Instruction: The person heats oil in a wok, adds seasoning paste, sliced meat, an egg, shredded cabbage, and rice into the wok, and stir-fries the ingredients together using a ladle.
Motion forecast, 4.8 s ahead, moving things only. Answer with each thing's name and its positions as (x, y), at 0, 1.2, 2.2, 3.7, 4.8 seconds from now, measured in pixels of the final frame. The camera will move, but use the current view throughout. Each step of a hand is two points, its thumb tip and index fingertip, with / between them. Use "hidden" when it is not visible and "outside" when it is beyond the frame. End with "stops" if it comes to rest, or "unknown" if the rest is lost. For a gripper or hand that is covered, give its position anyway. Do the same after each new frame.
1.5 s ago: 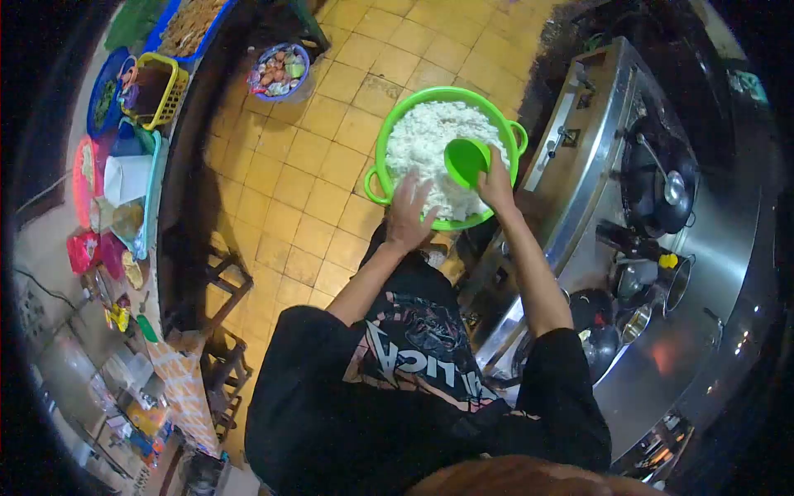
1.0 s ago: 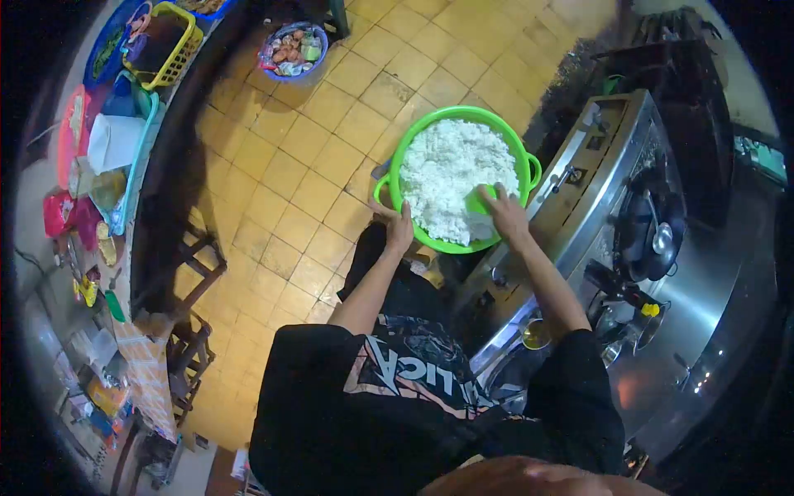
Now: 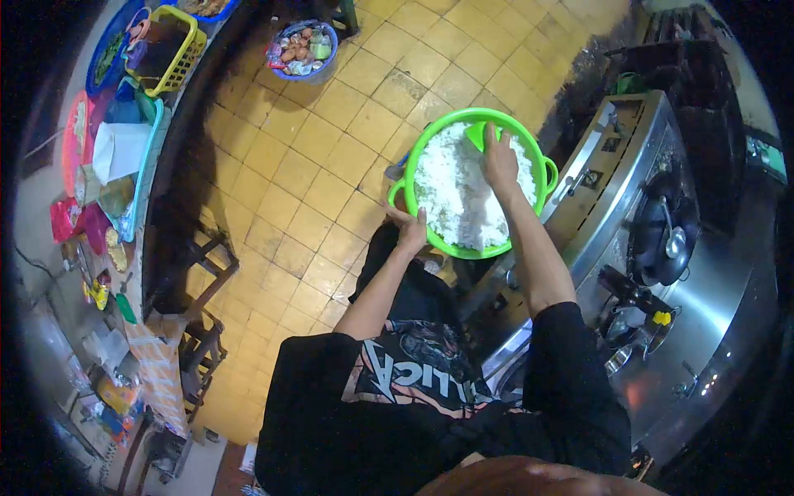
small green plastic bowl: (481, 134) (487, 176) (515, 187) (547, 274) (514, 146)
left hand: (421, 208)/(381, 200) (429, 210)/(418, 208) (431, 213)/(396, 193) (397, 148)/(372, 133) (400, 156)/(385, 140)
right hand: (501, 149)/(499, 120) (492, 187)/(497, 163) (520, 203)/(524, 172) (556, 295)/(575, 278) (520, 161)/(524, 139)

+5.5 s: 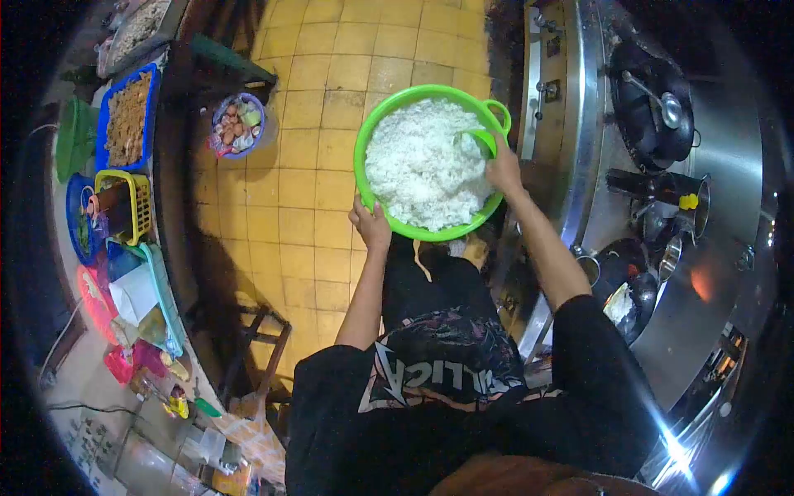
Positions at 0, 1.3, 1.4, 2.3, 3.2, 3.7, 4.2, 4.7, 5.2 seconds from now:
small green plastic bowl: (479, 143) (473, 167) (463, 161) (490, 195) (481, 197) (517, 205) (632, 356) (525, 194) (525, 194)
left hand: (377, 200)/(357, 192) (378, 201)/(357, 192) (378, 201)/(357, 192) (447, 180)/(437, 158) (464, 191)/(451, 164) (473, 159)/(486, 156) (420, 136)/(417, 118) (490, 136)/(482, 140) (457, 152)/(447, 131)
right hand: (492, 157)/(491, 130) (479, 182)/(486, 151) (469, 176)/(478, 148) (498, 183)/(500, 166) (496, 198)/(506, 174) (553, 239)/(552, 214) (629, 356)/(636, 354) (550, 261)/(561, 236) (569, 350)/(566, 346)

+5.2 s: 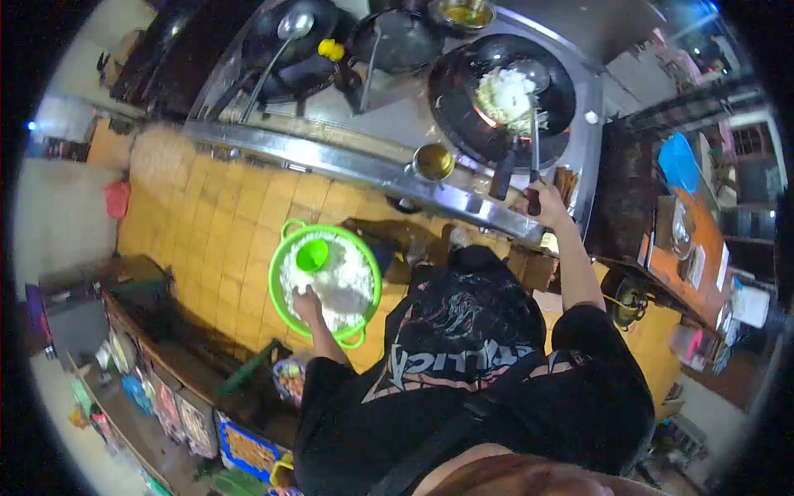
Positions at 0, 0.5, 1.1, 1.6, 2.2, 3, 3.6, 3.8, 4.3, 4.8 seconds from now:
long metal ladle with wooden grip: (535, 134) (560, 118) (563, 50) (563, 66) (557, 62) (574, 72) (574, 56) (567, 59) (565, 66) (579, 75)
left hand: (307, 283)/(294, 285) (309, 294)/(298, 292) (320, 289)/(307, 289) (311, 283)/(311, 287) (307, 281)/(308, 286) (310, 274)/(309, 277) (319, 276)/(312, 278) (323, 256)/(309, 257) (422, 197)/(417, 191) (523, 184)/(512, 186)
right hand: (534, 180)/(533, 179) (583, 203)/(590, 186) (600, 12)/(588, 15) outside outside/(595, 10) (610, 28)/(600, 33) (618, 14)/(609, 21) (615, 11)/(605, 17) (615, 21)/(605, 26) (606, 58)/(597, 63)

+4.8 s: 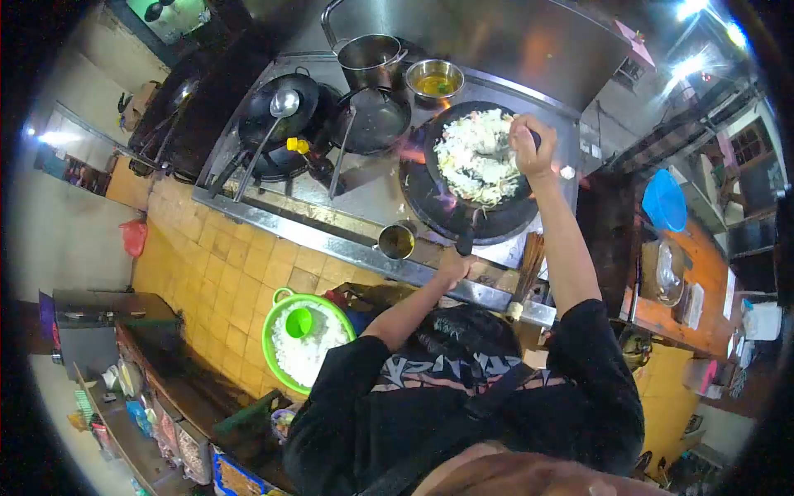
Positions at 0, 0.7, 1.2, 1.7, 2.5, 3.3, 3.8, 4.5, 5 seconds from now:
long metal ladle with wooden grip: (509, 146) (522, 152) (513, 203) (527, 244) (529, 215) (489, 141) (491, 136) (511, 159) (495, 135)
black wok with long handle: (478, 155) (490, 153) (501, 162) (510, 195) (498, 184) (467, 155) stops
left hand: (479, 257)/(471, 259) (478, 254)/(472, 258) (485, 244)/(482, 249) (484, 269)/(480, 274) (484, 277)/(482, 286) (452, 268)/(449, 265) (435, 271)/(432, 269) (442, 274)/(438, 276) (435, 277)/(431, 277)
right hand: (522, 126)/(516, 133) (531, 123)/(525, 122) (512, 250)/(513, 244) (550, 304)/(549, 280) (562, 281)/(561, 257) (535, 107)/(527, 112) (506, 68)/(500, 73) (527, 92)/(523, 102) (538, 87)/(533, 101)

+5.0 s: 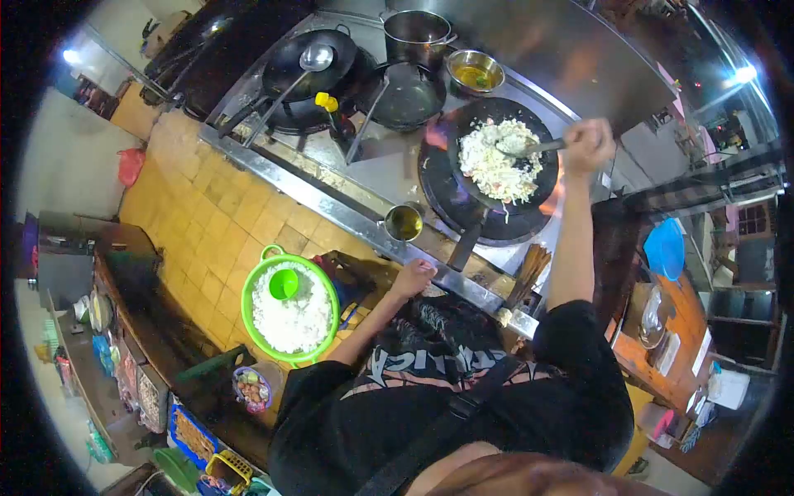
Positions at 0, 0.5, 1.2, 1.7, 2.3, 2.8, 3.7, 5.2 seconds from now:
long metal ladle with wooden grip: (541, 146) (532, 136) (529, 136) (527, 143) (525, 160) (531, 168) (540, 159) (524, 231)
black wok with long handle: (501, 155) (501, 155) (501, 155) (501, 155) (501, 155) (501, 155) (501, 155) (515, 191)
left hand: (436, 268)/(431, 266) (428, 265)/(423, 258) (433, 269)/(431, 265) (434, 265)/(432, 264) (433, 265)/(429, 263) (441, 263)/(437, 266) (450, 260)/(444, 265) (502, 289)/(499, 297)
right hand: (595, 113)/(587, 125) (593, 93)/(582, 107) (572, 86)/(567, 92) (582, 90)/(573, 95) (581, 104)/(574, 111) (570, 126)/(563, 139) (591, 138)/(579, 150) (544, 308)/(546, 284)

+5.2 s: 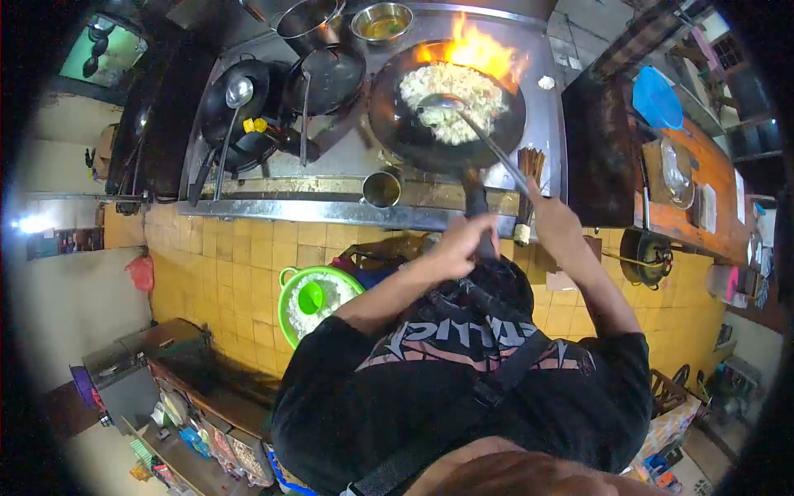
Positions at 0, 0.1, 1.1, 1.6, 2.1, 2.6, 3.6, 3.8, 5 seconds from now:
long metal ladle with wooden grip: (486, 140) (488, 152) (475, 129) (466, 142) (482, 156) (489, 128) (458, 104) (459, 110) (455, 100)
black wok with long handle: (448, 105) (448, 105) (441, 79) (414, 134) (419, 114) (438, 84) stops
left hand: (490, 207)/(491, 217) (479, 187)/(479, 198) (456, 171)/(454, 175) (489, 171)/(492, 186) (460, 179)/(462, 187) (452, 172)/(449, 176) stops
right hand: (546, 208)/(538, 183) (547, 213)/(537, 184) (514, 177)/(510, 152) (538, 190)/(514, 158) (537, 209)/(525, 174) (555, 182)/(548, 151) (495, 142)/(496, 140) (482, 146)/(486, 137) (468, 141)/(471, 138)

